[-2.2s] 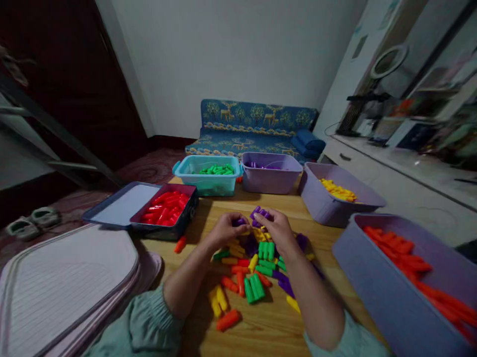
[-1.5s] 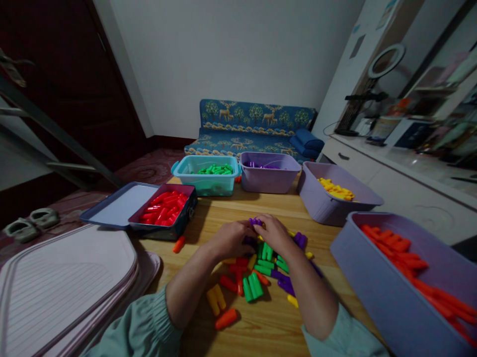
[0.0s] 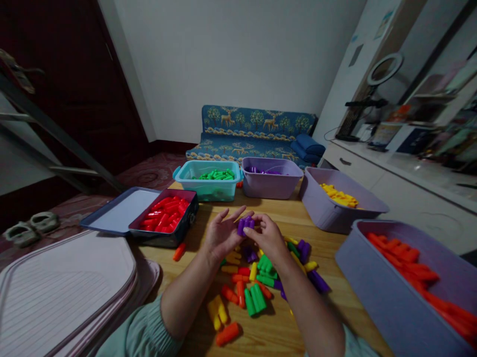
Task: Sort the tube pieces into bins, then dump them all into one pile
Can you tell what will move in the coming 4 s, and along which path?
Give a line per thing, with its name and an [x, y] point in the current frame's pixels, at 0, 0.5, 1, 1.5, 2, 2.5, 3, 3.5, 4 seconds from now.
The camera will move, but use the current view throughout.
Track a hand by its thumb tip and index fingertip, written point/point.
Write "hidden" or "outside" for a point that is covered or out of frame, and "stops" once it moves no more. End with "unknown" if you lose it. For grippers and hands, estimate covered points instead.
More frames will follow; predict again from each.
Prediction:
bunch of purple tube pieces: [246, 225] [263, 203] [263, 177] hidden hidden hidden hidden hidden hidden
left hand: [231, 209]/[247, 207] [245, 191]/[255, 193] [263, 162]/[264, 167] [241, 245]/[245, 232] [254, 270]/[254, 251] [233, 230]/[240, 227] [228, 239]/[242, 235] [221, 244]/[230, 234] [218, 239]/[226, 235]
right hand: [245, 228]/[250, 221] [259, 202]/[263, 203] [267, 172]/[267, 173] [280, 244]/[275, 231] [291, 261]/[283, 237] [264, 238]/[258, 226] [262, 234]/[256, 234] [260, 239]/[250, 235] [264, 241]/[262, 236]

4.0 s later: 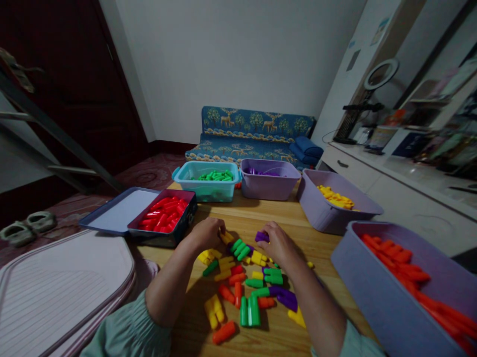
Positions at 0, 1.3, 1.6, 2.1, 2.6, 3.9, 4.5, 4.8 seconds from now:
purple tube block: [262, 237] [258, 234] [257, 233] [258, 235] [258, 222] [263, 221] [261, 210] [268, 167]
purple tube block: hidden [246, 250] [249, 250] hidden hidden [248, 227] [249, 212] [260, 165]
left hand: [216, 240]/[224, 236] [239, 254]/[250, 246] [246, 259]/[254, 249] [236, 245]/[244, 244] [246, 226]/[245, 221] [249, 232]/[251, 219] [247, 207]/[250, 201] [264, 153]/[265, 153]
right hand: [261, 242]/[260, 237] [259, 238]/[255, 233] [260, 239]/[255, 234] [262, 240]/[256, 230] [257, 228]/[258, 222] [263, 225]/[264, 221] [257, 215]/[258, 208] [267, 170]/[269, 167]

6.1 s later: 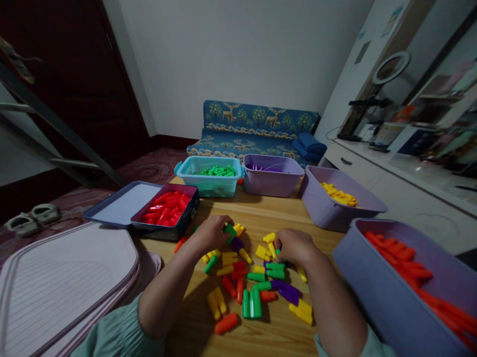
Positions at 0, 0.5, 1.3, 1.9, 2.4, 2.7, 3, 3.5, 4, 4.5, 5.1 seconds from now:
green tube block: [230, 232] [234, 223] [236, 220] [244, 227] [233, 204] [219, 164] hidden hidden hidden hidden hidden
small green tube block: [276, 270] [274, 271] [273, 272] [250, 228] [237, 204] [223, 164] hidden hidden hidden hidden hidden
pile of mixed-color tube pieces: [253, 270] [253, 270] [253, 270] [253, 270] [253, 270] [253, 270] [253, 270] [253, 270] [248, 270] [248, 256] [241, 234]
left hand: [227, 235]/[233, 227] [233, 227]/[236, 217] [239, 222]/[237, 213] [248, 226]/[247, 218] [236, 203]/[234, 199] [222, 151]/[225, 154] [224, 164]/[221, 163] [196, 227]/[196, 225] [205, 315]/[220, 255] [230, 292]/[233, 235] [214, 255]/[220, 221]
right hand: [281, 262]/[278, 252] [279, 275]/[272, 261] [278, 273]/[270, 258] [251, 225]/[249, 222] [234, 207]/[235, 199] [223, 160]/[224, 159] [230, 169]/[232, 169] [253, 224]/[251, 220] [305, 325]/[288, 252] [264, 285]/[265, 236] [241, 266]/[242, 237]

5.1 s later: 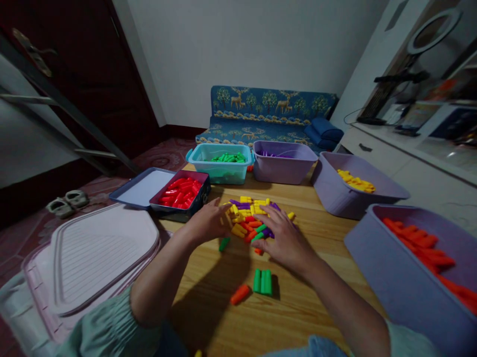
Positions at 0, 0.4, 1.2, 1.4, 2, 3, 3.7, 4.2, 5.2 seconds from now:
pile of mixed-color tube pieces: [252, 218] [258, 223] [258, 223] [258, 223] [258, 223] [258, 223] [261, 216] [260, 213] [264, 228]
green triple tube block: [262, 282] [262, 282] [262, 282] [262, 282] [262, 282] [262, 282] [271, 237] [280, 245] [280, 245]
purple tube block: hidden [254, 246] [254, 246] [254, 246] [254, 246] [254, 246] [258, 236] [262, 229] [262, 229]
left hand: [226, 236]/[231, 206] [224, 224]/[226, 205] [215, 228]/[217, 214] [213, 230]/[215, 216] [220, 236]/[220, 223] [207, 240]/[210, 223] [249, 229]/[247, 223] [256, 204]/[256, 191] [250, 205]/[258, 199]
right hand: [252, 246]/[253, 220] [245, 272]/[239, 268] outside outside outside [264, 251]/[262, 235] [270, 248]/[275, 238] [270, 210]/[267, 195] [267, 216]/[270, 203]

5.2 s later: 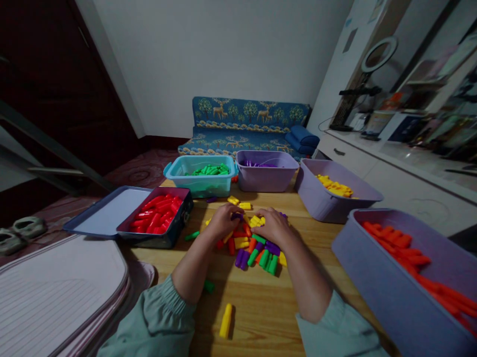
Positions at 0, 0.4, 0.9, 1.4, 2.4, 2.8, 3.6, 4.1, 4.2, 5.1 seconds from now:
bunch of yellow tube pieces: [257, 221] [255, 221] [254, 223] [259, 213] [286, 194] [328, 179] hidden hidden hidden hidden
left hand: [236, 219]/[244, 212] [228, 226]/[232, 219] [225, 229]/[233, 219] [237, 222]/[235, 222] [280, 189]/[282, 185] [295, 160]/[300, 162] unknown
right hand: [255, 229]/[256, 215] [255, 229]/[254, 213] [253, 231]/[254, 220] [255, 218]/[257, 217] [277, 193]/[281, 192] [331, 172]/[330, 169] [275, 248]/[264, 224] [265, 247]/[259, 228] [264, 246]/[259, 228] [274, 258]/[269, 250]

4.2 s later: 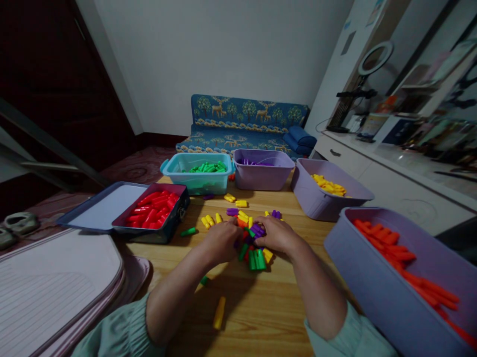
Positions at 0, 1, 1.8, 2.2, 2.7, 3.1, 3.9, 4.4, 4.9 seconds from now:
bunch of orange tube pieces: hidden hidden [238, 225] [238, 227] [237, 229] [238, 225] [256, 210] [252, 209] [243, 210]
left hand: [235, 244]/[238, 245] [220, 224]/[225, 224] [229, 222]/[238, 218] [233, 229]/[244, 224] [231, 229]/[239, 226] [241, 221]/[240, 212] [230, 225]/[240, 219] [230, 228]/[239, 228] [238, 212]/[237, 210]
right hand: [259, 242]/[254, 225] [267, 254]/[263, 247] [253, 240]/[246, 237] [250, 233]/[244, 225] [245, 231]/[240, 222] [245, 225]/[241, 223] [247, 211]/[251, 216] [245, 212]/[245, 216] [239, 212]/[238, 214]

